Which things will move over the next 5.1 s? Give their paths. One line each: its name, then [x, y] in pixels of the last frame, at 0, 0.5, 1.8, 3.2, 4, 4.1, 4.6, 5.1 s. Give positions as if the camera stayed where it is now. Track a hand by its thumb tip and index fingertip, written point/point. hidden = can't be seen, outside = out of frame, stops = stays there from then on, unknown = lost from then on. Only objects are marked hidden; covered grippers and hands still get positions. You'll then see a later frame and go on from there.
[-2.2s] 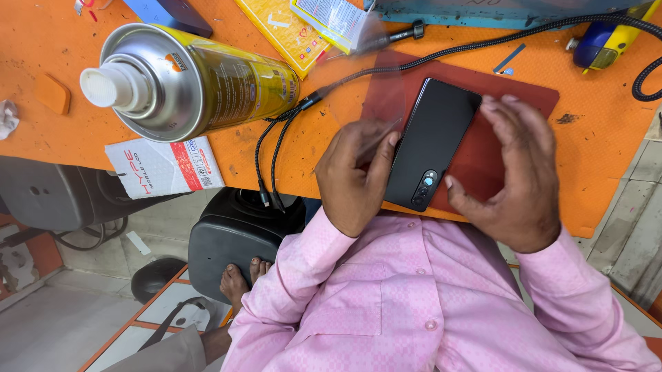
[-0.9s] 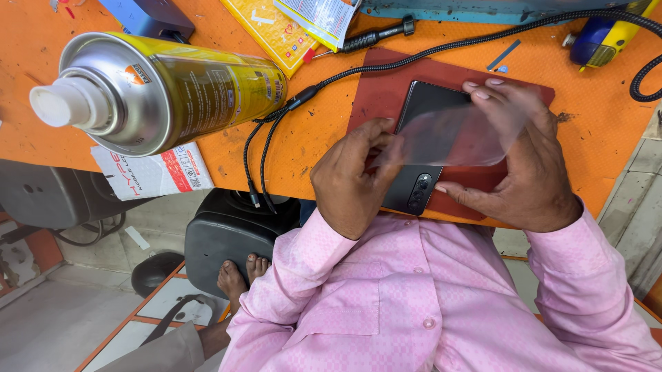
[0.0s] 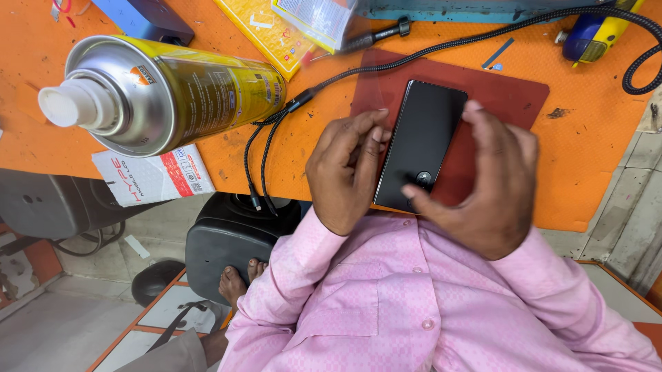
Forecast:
black smartphone: [421, 147] [421, 149] [438, 154] stops
clear plastic sheet: [341, 77] [315, 99] [318, 102] [323, 92] [311, 82] [310, 81] [301, 75] [315, 79]
yellow spray can: [191, 95] [191, 95] [191, 95] [191, 95] [227, 93] [332, 63] [424, 139] [427, 142]
left hand: [375, 132]/[380, 115] [359, 140]/[355, 121] [374, 143]/[363, 123] [374, 151]/[361, 106] [375, 146]/[370, 126] [353, 139]/[351, 104] [334, 133]/[305, 77] [339, 129]/[315, 76]
right hand: [414, 190]/[477, 112] [425, 194]/[412, 119] [441, 193]/[428, 113] [431, 198]/[449, 114] [246, 133]/[274, 32] [320, 103]/outside [418, 151]/[368, 118] [394, 154]/[334, 131]

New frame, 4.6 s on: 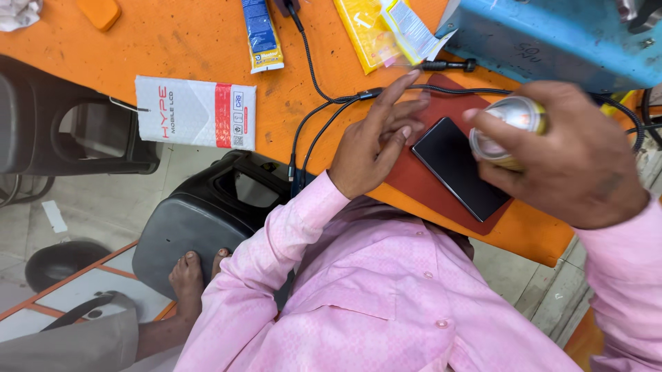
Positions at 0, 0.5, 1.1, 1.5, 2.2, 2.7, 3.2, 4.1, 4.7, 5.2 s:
clear plastic sheet: [401, 72] [408, 80] [409, 82] [423, 82] [424, 74] [419, 81] [427, 74] [424, 86] [451, 98] [468, 106]
yellow spray can: [538, 132] [532, 138] [625, 190] [633, 175] stops
left hand: [403, 130]/[408, 74] [404, 129]/[413, 77] [426, 142]/[430, 97] [431, 143]/[441, 113] [431, 142]/[436, 120] [432, 142]/[436, 122] [436, 137]/[444, 109] [434, 135]/[427, 128] [427, 146]/[417, 143] [431, 142]/[421, 140]
right hand: [485, 158]/[475, 114] [455, 159]/[427, 121] [647, 218]/[654, 184] [582, 225]/[630, 189] [434, 179]/[476, 130] stops

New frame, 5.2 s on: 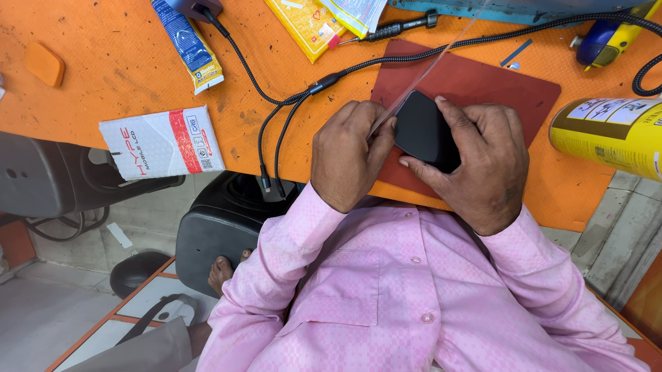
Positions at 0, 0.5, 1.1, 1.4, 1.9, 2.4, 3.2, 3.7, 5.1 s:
clear plastic sheet: [426, 70] [403, 59] [439, 73] [425, 72] [439, 59] [457, 90] [401, 51] [402, 34] [425, 50]
yellow spray can: [618, 134] [618, 134] [618, 134] [618, 134] [618, 134] [618, 134] [539, 103] [498, 99] [624, 123]
left hand: [393, 123]/[381, 123] [388, 125]/[380, 123] [394, 126]/[387, 121] [388, 134]/[383, 125] [391, 130]/[389, 121] [399, 120]/[391, 117] [370, 104]/[371, 82] [367, 103]/[372, 82] [395, 119]/[384, 114]
right hand: [409, 165]/[440, 102] [408, 165]/[442, 102] [410, 163]/[440, 102] [410, 163]/[440, 102] [410, 164]/[442, 102] [408, 169]/[451, 100] [469, 151]/[450, 102] [434, 139]/[387, 95] unknown

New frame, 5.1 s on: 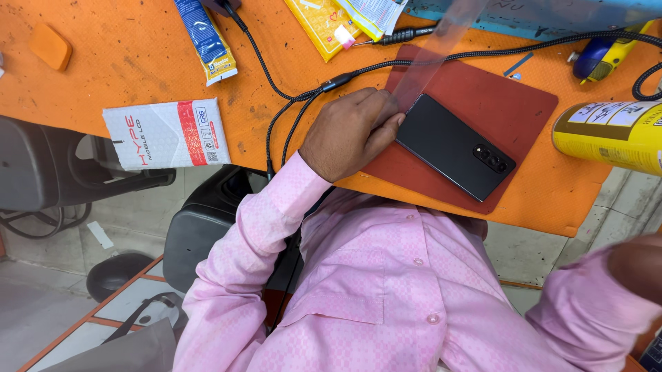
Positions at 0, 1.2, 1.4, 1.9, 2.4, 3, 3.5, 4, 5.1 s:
clear plastic sheet: [432, 54] [436, 102] [405, 61] [398, 66] [422, 77] [443, 77] [436, 77] [402, 58] [418, 56]
left hand: [400, 119]/[390, 114] [394, 123]/[385, 123] [395, 121]/[385, 119] [393, 121]/[378, 123] [392, 124]/[387, 122] [403, 113]/[395, 112] [399, 116]/[387, 112] stops

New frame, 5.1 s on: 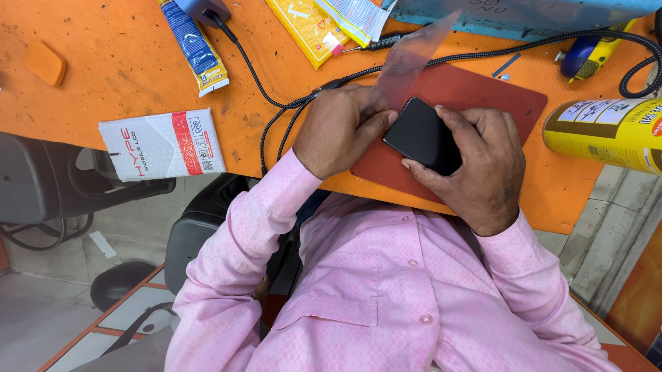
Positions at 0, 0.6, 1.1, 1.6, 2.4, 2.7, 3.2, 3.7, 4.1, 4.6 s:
black smartphone: [445, 150] [445, 150] [444, 150] [440, 147] [435, 140] [442, 142] [448, 135] [451, 121] stops
clear plastic sheet: [412, 62] [406, 61] [431, 48] [388, 67] [394, 117] [401, 136] [424, 147] [368, 96] [370, 93] [378, 109]
yellow spray can: [614, 134] [614, 134] [614, 134] [614, 134] [614, 134] [614, 134] [614, 134] [614, 134] outside [506, 136]
left hand: [392, 116]/[378, 118] [391, 121]/[379, 124] [409, 99]/[397, 96] [377, 131]/[363, 132] [368, 139]/[359, 140] [375, 158]/[367, 157] [385, 151]/[376, 157] [373, 139]/[366, 128] [365, 140]/[365, 115] [359, 137]/[365, 107]
right hand: [413, 164]/[440, 111] [412, 163]/[439, 110] [413, 164]/[439, 111] [419, 176]/[410, 125] [376, 184]/[453, 116] [394, 185]/[451, 127] [404, 184]/[453, 130] [469, 234]/[534, 189] [636, 190]/outside [470, 169]/[437, 125]

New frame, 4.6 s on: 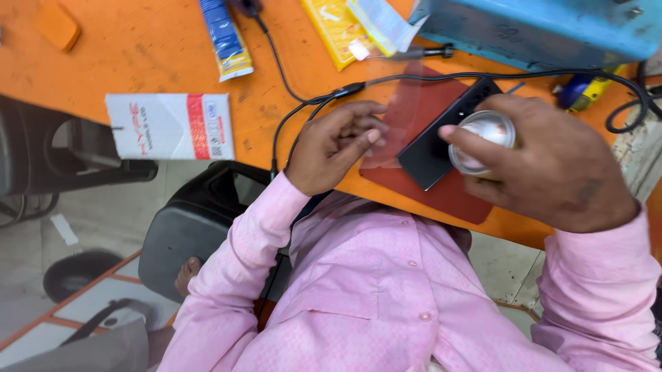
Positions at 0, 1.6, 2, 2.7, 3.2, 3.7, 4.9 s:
clear plastic sheet: [393, 112] [396, 107] [412, 104] [425, 107] [428, 111] [427, 104] [422, 92]
yellow spray can: [517, 148] [592, 168] stops
left hand: [373, 137]/[380, 109] [388, 130]/[388, 120] [399, 149]/[392, 148] [396, 151]/[391, 153] [401, 148]/[394, 153] [403, 140]/[401, 144] [413, 131]/[402, 138]

